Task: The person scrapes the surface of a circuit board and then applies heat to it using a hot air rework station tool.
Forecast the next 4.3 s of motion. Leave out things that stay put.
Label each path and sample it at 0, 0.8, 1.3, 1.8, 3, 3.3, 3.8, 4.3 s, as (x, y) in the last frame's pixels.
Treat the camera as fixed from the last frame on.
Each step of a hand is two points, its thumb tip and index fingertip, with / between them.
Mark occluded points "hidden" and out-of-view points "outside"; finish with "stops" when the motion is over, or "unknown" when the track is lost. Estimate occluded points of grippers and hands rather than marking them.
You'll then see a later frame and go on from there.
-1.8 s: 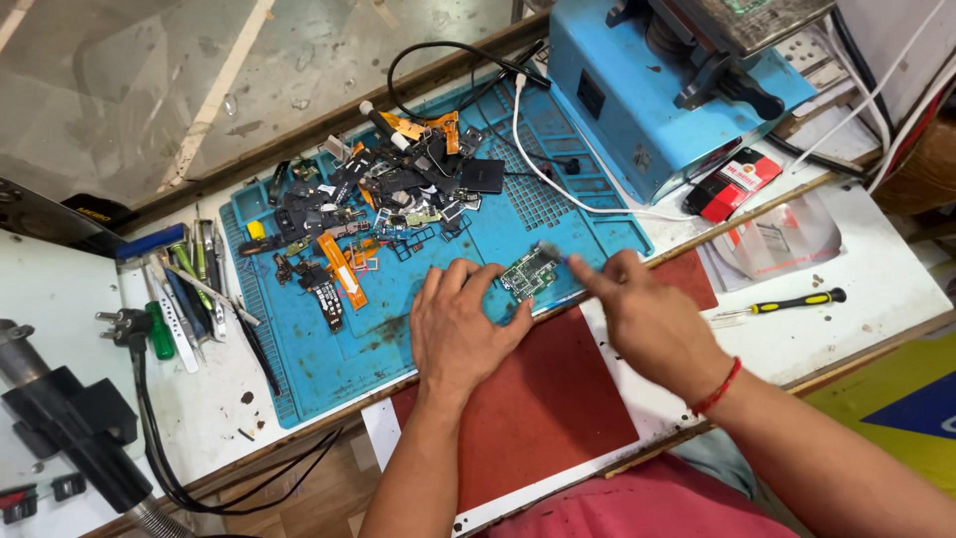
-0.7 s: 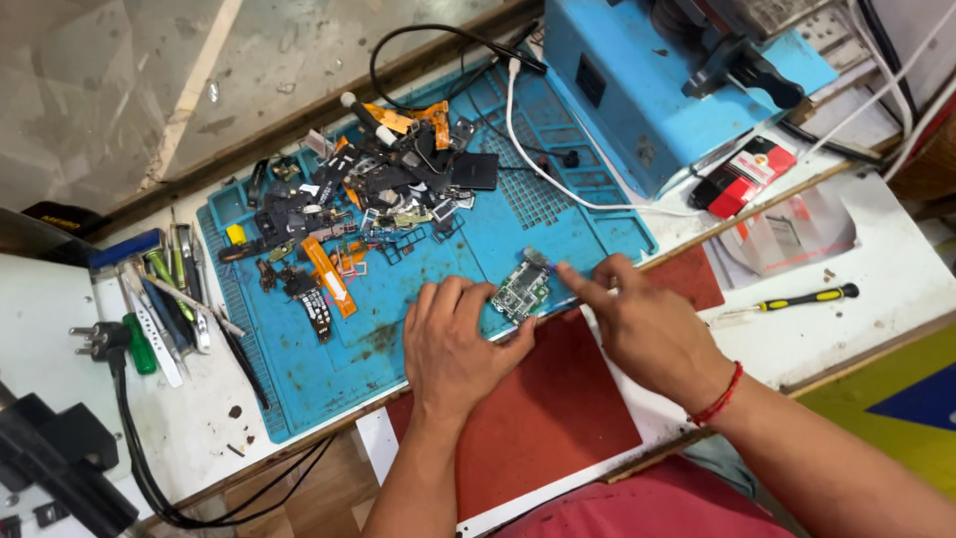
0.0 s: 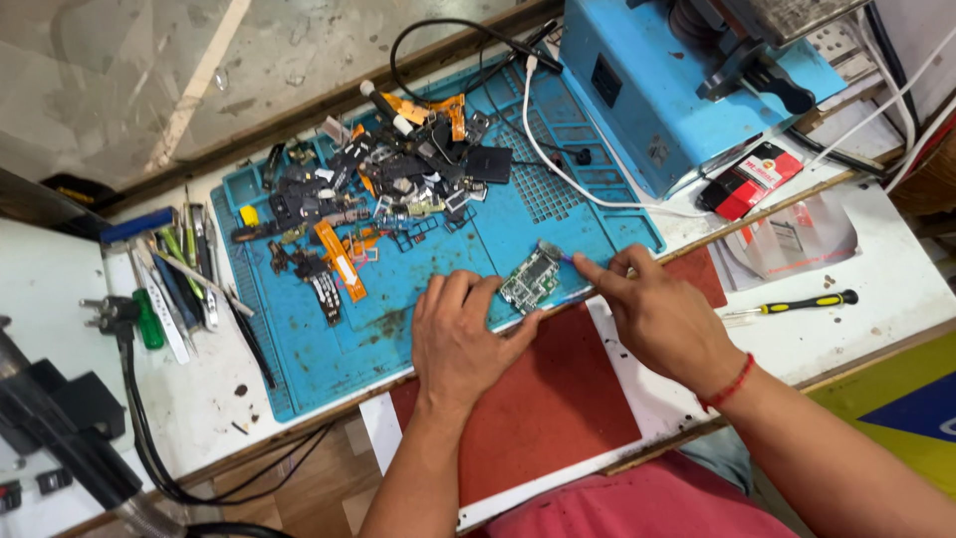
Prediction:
purple toothbrush: (574, 260) (566, 282) (565, 288) (562, 304) (579, 284) (550, 310) stops
right hand: (613, 317)/(565, 277) (598, 309)/(561, 276) (596, 312)/(557, 276) (602, 320)/(558, 281) (604, 320)/(565, 281) (606, 320)/(556, 288) (590, 333)/(548, 295) (600, 334)/(548, 300)

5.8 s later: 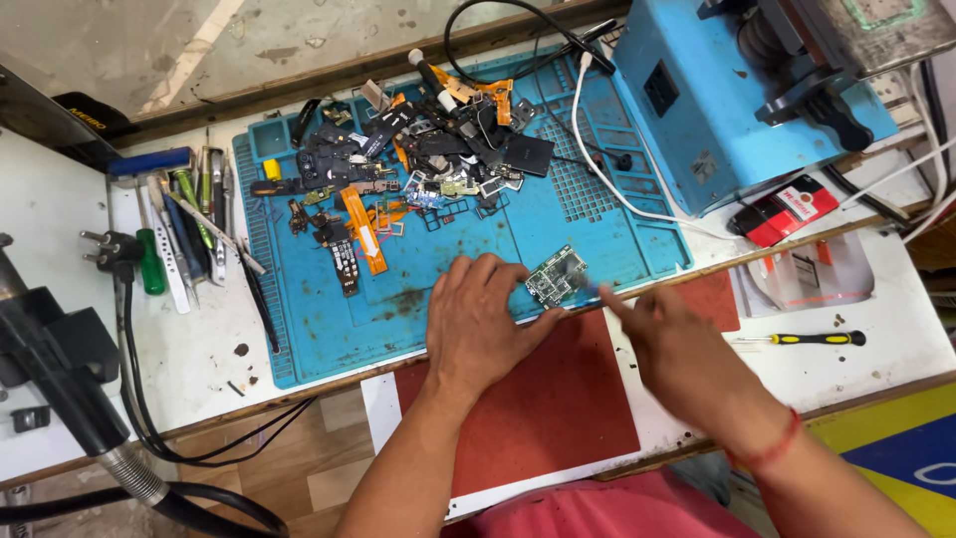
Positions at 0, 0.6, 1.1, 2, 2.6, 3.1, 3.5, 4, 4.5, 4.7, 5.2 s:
small green circuit board: (556, 276) (555, 276) (568, 257) (549, 256) (547, 252) (548, 253) (543, 256) (546, 259) (535, 260) stops
purple toothbrush: (600, 291) (616, 300) (536, 347) (520, 284) (505, 293) (498, 283) (500, 290) (531, 327) (548, 295) stops
left hand: (555, 310)/(522, 278) (542, 303)/(524, 267) (546, 339)/(567, 337) (500, 343)/(506, 295) (482, 351)/(496, 299) (479, 342)/(486, 296) (481, 349)/(492, 300) (506, 364)/(510, 318) (545, 330)/(531, 319) (540, 334)/(527, 342) (545, 324)/(536, 330)
right hand: (635, 334)/(593, 283) (624, 332)/(616, 278) (585, 375)/(590, 313) (571, 281)/(562, 236) (574, 266)/(559, 234) (576, 266)/(562, 233) (575, 268)/(559, 234) (578, 265)/(563, 231) (572, 272)/(563, 235) stops

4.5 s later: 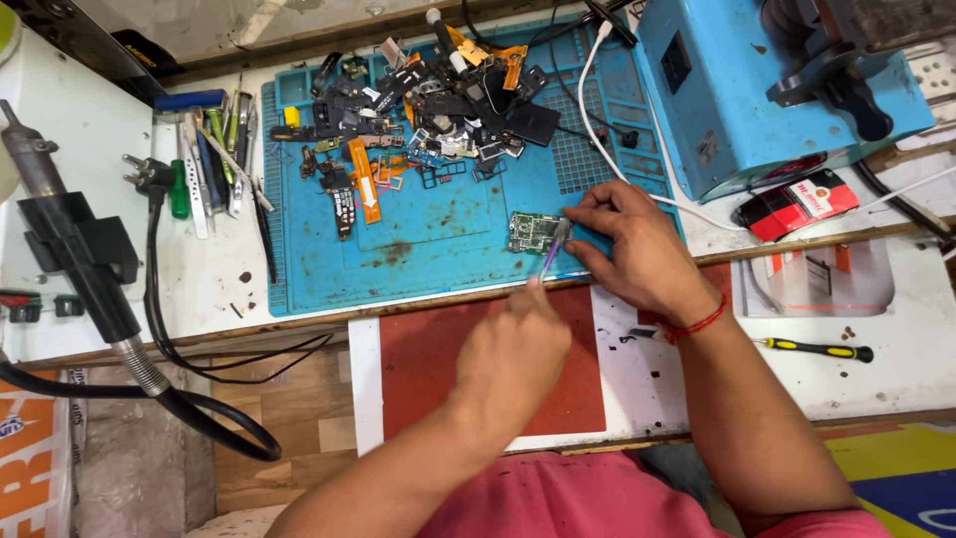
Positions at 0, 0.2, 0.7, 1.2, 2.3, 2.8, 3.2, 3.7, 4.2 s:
purple toothbrush: (542, 269) (536, 261) (540, 265) (532, 268) (503, 270) (517, 295) (510, 293) (503, 257) (630, 302)
left hand: (534, 301)/(523, 290) (529, 305)/(516, 312) (536, 296)/(527, 302) (522, 303)/(514, 275) (500, 308)/(491, 299) (508, 312)/(500, 316) (509, 333)/(497, 329) (497, 292)/(492, 283) (599, 356)/(598, 338)
right hand: (572, 251)/(570, 213) (573, 254)/(568, 223) (577, 250)/(570, 217) (577, 242)/(572, 210) (573, 256)/(571, 225) (573, 246)/(566, 214) (582, 255)/(579, 223) (567, 248)/(563, 217) (629, 309)/(619, 275)

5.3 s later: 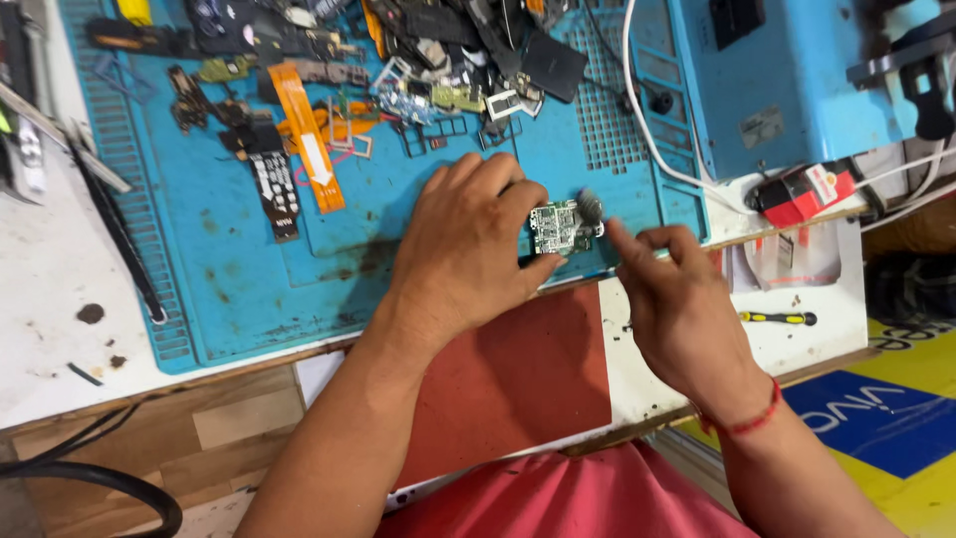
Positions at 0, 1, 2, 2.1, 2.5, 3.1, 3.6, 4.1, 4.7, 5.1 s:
small green circuit board: (565, 226) (569, 231) (567, 235) (567, 234) (567, 230) (557, 231) (566, 235) (565, 240) (577, 229) (583, 243)
purple toothbrush: (605, 223) (584, 251) (613, 231) (587, 262) (603, 243) (588, 261) (588, 264) (583, 256) (557, 240) (610, 235)
left hand: (553, 260)/(538, 203) (559, 275)/(538, 220) (558, 285)/(538, 223) (559, 284)/(537, 222) (558, 279)/(536, 221) (547, 279)/(531, 217) (546, 287)/(532, 225) (546, 292)/(543, 195) (540, 271)/(544, 184) (561, 286)/(552, 223)
right hand: (624, 293)/(601, 243) (618, 299)/(594, 242) (637, 294)/(613, 239) (624, 311)/(597, 256) (644, 293)/(617, 228) (632, 306)/(597, 243) (611, 313)/(584, 257) (621, 312)/(586, 245) (615, 307)/(577, 242) (621, 309)/(603, 242)

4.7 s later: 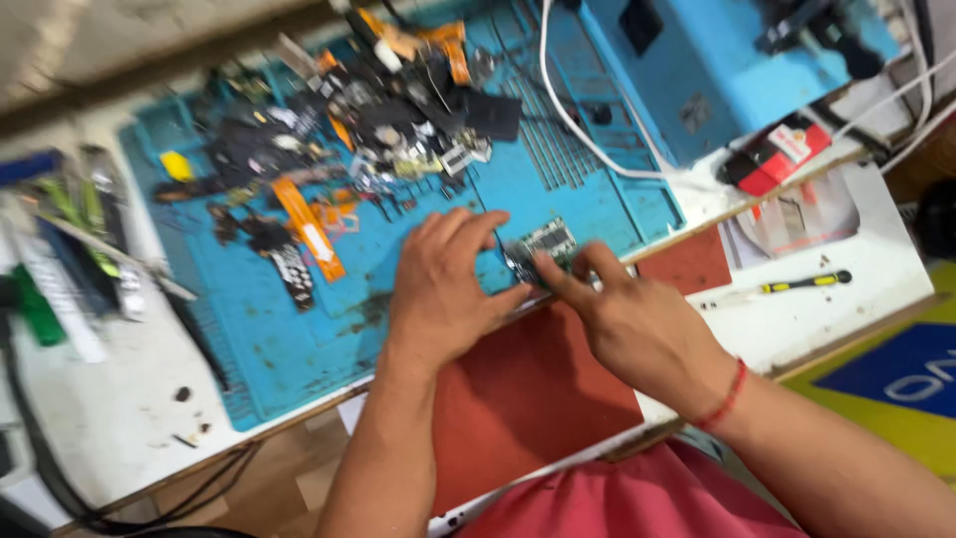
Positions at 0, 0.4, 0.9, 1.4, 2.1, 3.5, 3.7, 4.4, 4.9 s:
purple toothbrush: (536, 265) (575, 248) (564, 238) (551, 237) (553, 229) (538, 232) (553, 250) (562, 232) (538, 271)
left hand: (524, 291)/(504, 223) (540, 298)/(515, 250) (544, 296)/(505, 252) (532, 298)/(527, 284) (533, 297)/(529, 286) (529, 296)/(526, 292) (526, 320)/(520, 278) (522, 321)/(526, 288) (523, 314)/(522, 283)
right hand: (602, 309)/(552, 261) (606, 308)/(570, 256) (596, 306)/(561, 247) (592, 299)/(557, 239) (591, 303)/(551, 244) (591, 287)/(532, 240) (597, 288)/(544, 239) (595, 278)/(558, 226) (595, 302)/(547, 259)

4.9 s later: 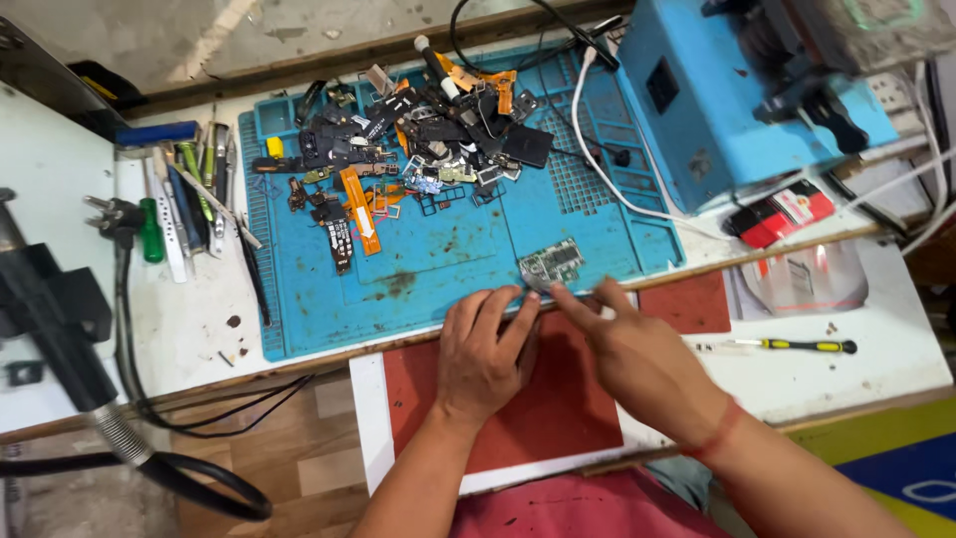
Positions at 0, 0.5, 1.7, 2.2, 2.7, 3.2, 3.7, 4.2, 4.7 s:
small green circuit board: (551, 265) (539, 270) (537, 280) (551, 273) (554, 263) (530, 284) (530, 284) (530, 284) (547, 286)
purple toothbrush: (554, 291) (546, 294) (556, 273) (563, 282) (562, 273) (561, 274) (555, 285) (568, 287) (580, 275)
left hand: (533, 323)/(535, 294) (517, 322)/(525, 292) (522, 339)/(526, 309) (536, 339)/(534, 301) (536, 325)/(535, 293) (641, 512)/(628, 462) (673, 481)/(650, 417) (635, 473)/(621, 404) (537, 321)/(516, 273)
right hand: (602, 328)/(563, 281) (584, 324)/(552, 288) (580, 325)/(563, 272) (606, 317)/(569, 272) (598, 306)/(564, 265) (591, 305)/(568, 273) (579, 322)/(553, 293) (597, 325)/(569, 282) (596, 343)/(569, 293)

